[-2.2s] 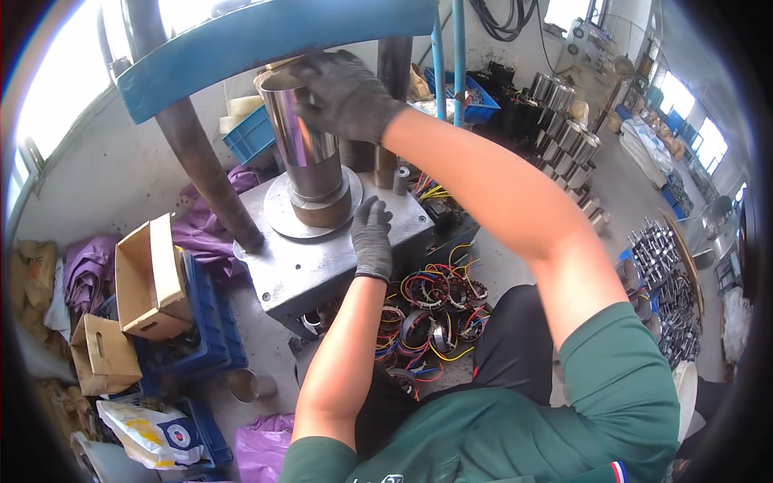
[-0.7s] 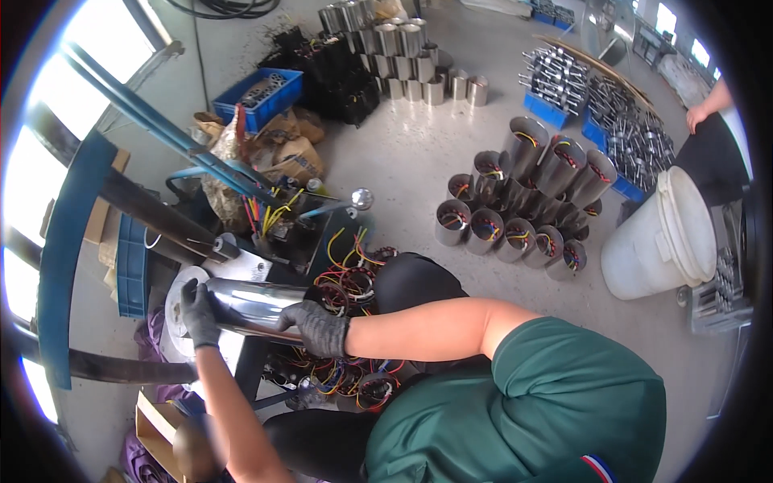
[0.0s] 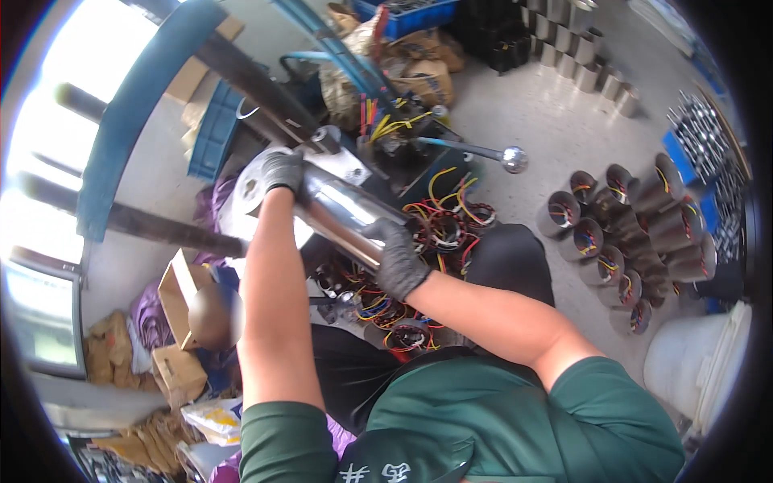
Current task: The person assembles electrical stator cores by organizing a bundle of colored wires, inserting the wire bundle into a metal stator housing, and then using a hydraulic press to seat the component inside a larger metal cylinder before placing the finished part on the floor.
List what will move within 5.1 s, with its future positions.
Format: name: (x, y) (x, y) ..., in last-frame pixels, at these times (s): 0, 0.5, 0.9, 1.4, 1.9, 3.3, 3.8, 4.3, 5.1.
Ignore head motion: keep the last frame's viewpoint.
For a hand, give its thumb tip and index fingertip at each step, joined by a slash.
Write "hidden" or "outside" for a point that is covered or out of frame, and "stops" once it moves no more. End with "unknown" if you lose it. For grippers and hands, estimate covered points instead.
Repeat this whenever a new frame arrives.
shiny steel cylinder housing: (353, 223) (391, 245) (523, 167) (632, 291) (634, 302) hidden hidden hidden hidden
dark steel press sleeve: (300, 187) (317, 196) (314, 203) (312, 200) (303, 208) (306, 202) (237, 167) (237, 178) (226, 197)
left hand: (305, 149)/(294, 154) (292, 153)/(285, 154) (289, 152)/(278, 161) (281, 150)/(271, 157) (269, 158)/(260, 166) (289, 207)/(311, 207) (260, 182)/(276, 167) (259, 195)/(260, 190) (238, 217)/(244, 211)
right hand: (372, 228)/(362, 231) (402, 257)/(393, 258) (529, 157)/(520, 154) (627, 275)/(625, 278) (637, 283)/(643, 285) (318, 208)/(316, 193) (248, 189)/(252, 173) (216, 165)/(213, 165) (384, 204)/(379, 191)

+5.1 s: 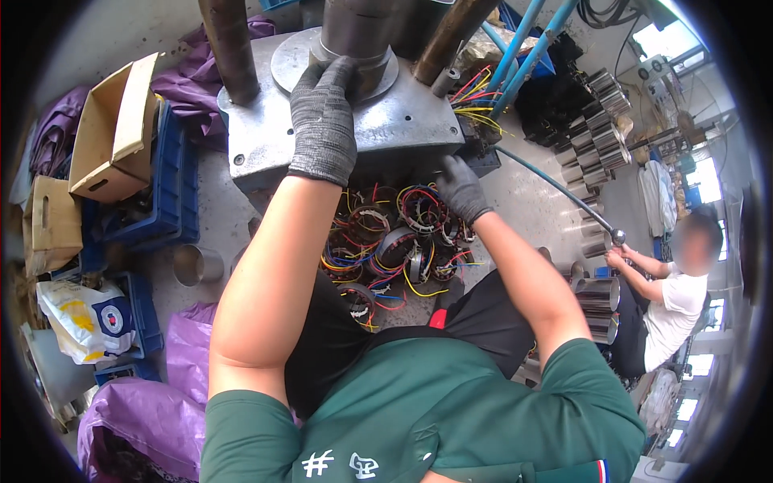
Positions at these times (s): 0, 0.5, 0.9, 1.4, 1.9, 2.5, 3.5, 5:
dark steel press sleeve: (356, 29) hidden hidden hidden hidden hidden (360, 12) (360, 12)
stator core with colored wires: (423, 210) (418, 201) (468, 128) (475, 132) (465, 128) (443, 141) (452, 147) (458, 139)
left hand: (349, 60)/(350, 62) (371, 88)/(373, 89) (448, 142)/(430, 110) (439, 137)/(422, 102) (414, 100)/(421, 100) (436, 131)/(417, 112) (453, 148)/(431, 117) (447, 186)/(473, 113)
right hand: (434, 171)/(437, 157) (436, 199)/(442, 184) (474, 150)/(478, 124) (502, 136)/(480, 121) (505, 135)/(478, 117) (480, 153)/(464, 131) (453, 169)/(468, 140) (467, 150)/(477, 125)

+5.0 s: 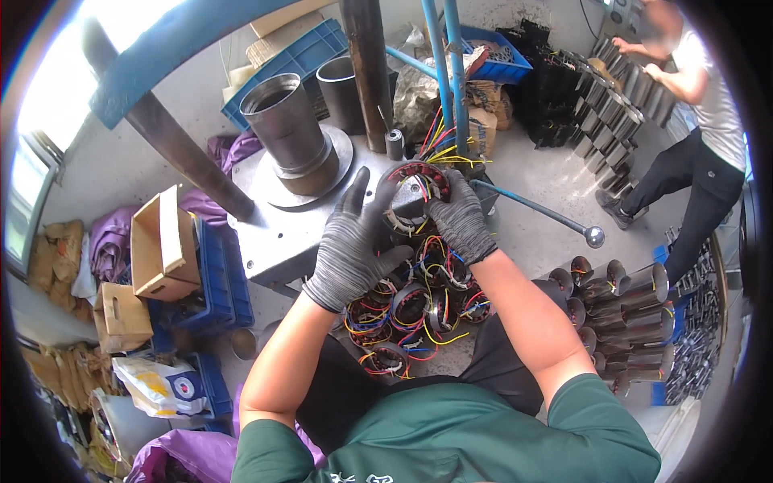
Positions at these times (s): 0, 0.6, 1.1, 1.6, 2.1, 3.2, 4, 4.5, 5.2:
stator core with colored wires: (415, 196) (259, 69) (264, 81) (266, 81) hidden (270, 79) (270, 79) (270, 79) hidden
shiny steel cylinder housing: (246, 343) (246, 343) (246, 343) (246, 343) (246, 343) (255, 345) (171, 160) (211, 86) (247, 45)
blue press lever with chrome ball knob: (540, 208) (540, 208) (540, 208) (540, 208) (540, 208) (521, 195) (508, 149) (514, 155) (522, 164)
left hand: (399, 248)/(387, 180) (270, 99)/(256, 84) (271, 102)/(256, 93) (279, 102)/(254, 93) (222, 225)/(210, 211) (265, 348)/(256, 353) (139, 216)/(154, 210) (163, 110)/(168, 118) (221, 25)/(213, 36)
right hand: (426, 203)/(430, 174) (424, 178)/(421, 156) (396, 208)/(396, 175) (386, 235)/(384, 196) (414, 243)/(401, 207) (592, 199)/(604, 183) (529, 86)/(565, 68) (523, 90)/(555, 69) (560, 88)/(561, 81)

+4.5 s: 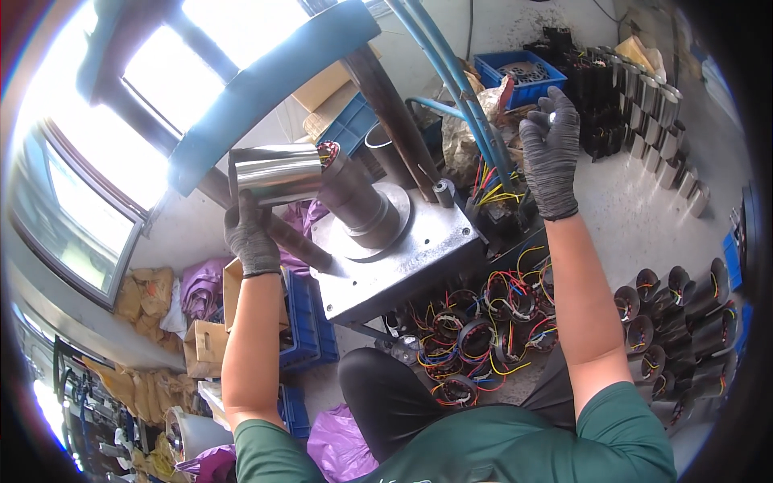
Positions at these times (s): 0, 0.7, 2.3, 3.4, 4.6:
shiny steel cylinder housing: (277, 174) (295, 141) (299, 160) stops
blue press lever with chrome ball knob: (537, 187) (542, 196) (555, 204) (565, 252) (556, 243)
left hand: (243, 194)/(249, 198) (270, 127)/(267, 133) (350, 203)/(320, 195) (378, 228)/(354, 216) (380, 230)/(359, 218)
right hand: (528, 122)/(550, 90) (555, 111)/(555, 102) (571, 163)/(575, 159) (583, 323)/(595, 313) (596, 297)/(589, 287)

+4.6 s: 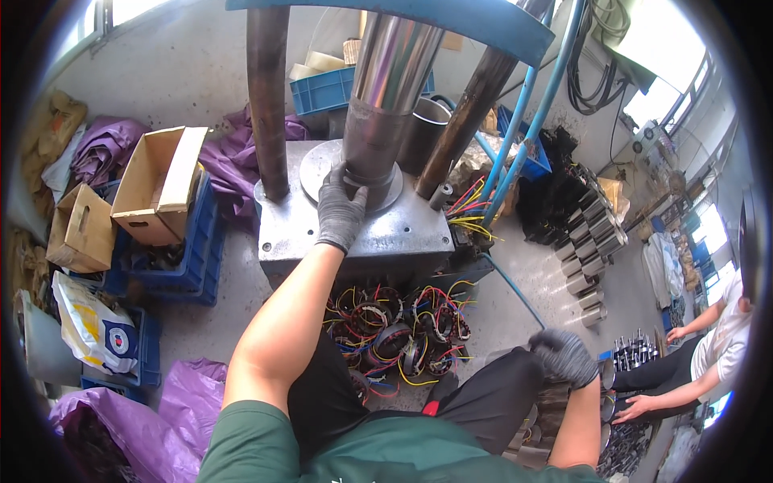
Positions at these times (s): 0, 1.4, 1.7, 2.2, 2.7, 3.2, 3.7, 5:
right hand: (544, 345)/(540, 336) (535, 352)/(536, 345) (529, 353)/(536, 351) (542, 339)/(541, 333) (540, 347)/(535, 339) (544, 345)/(539, 335) (546, 341)/(540, 334) (552, 336)/(545, 325)

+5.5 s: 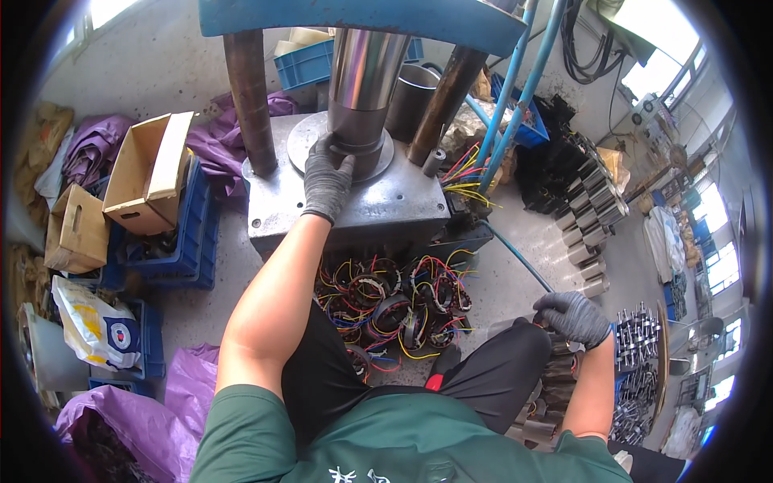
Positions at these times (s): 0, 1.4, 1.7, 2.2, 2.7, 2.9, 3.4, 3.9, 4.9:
dark steel press sleeve: (356, 127) (356, 127) (356, 127) (356, 127) (356, 127) (356, 127) (347, 124) (414, 192) (415, 176)
shiny steel cylinder housing: (366, 69) (366, 69) (366, 69) (366, 69) (366, 69) (366, 69) (395, 85) (439, 257) (431, 243)
blue press lever with chrome ball knob: (519, 257) (543, 194) (541, 193) (543, 191) (519, 244) stops
left hand: (351, 158)/(336, 134) (329, 205)/(318, 187) (401, 237)/(401, 215) (411, 190)/(402, 174) (382, 157)/(393, 162) (373, 144)/(391, 149) (348, 134)/(386, 135) (387, 182)/(377, 174) (434, 152)/(396, 147)
right hand: (549, 311)/(541, 304) (589, 131)/(593, 130) (584, 132)/(589, 133) (584, 135)/(590, 139) (537, 227)/(543, 198) (414, 77)/(417, 36) (395, 117)/(396, 113) (456, 274)/(440, 253) (447, 262)/(436, 261)

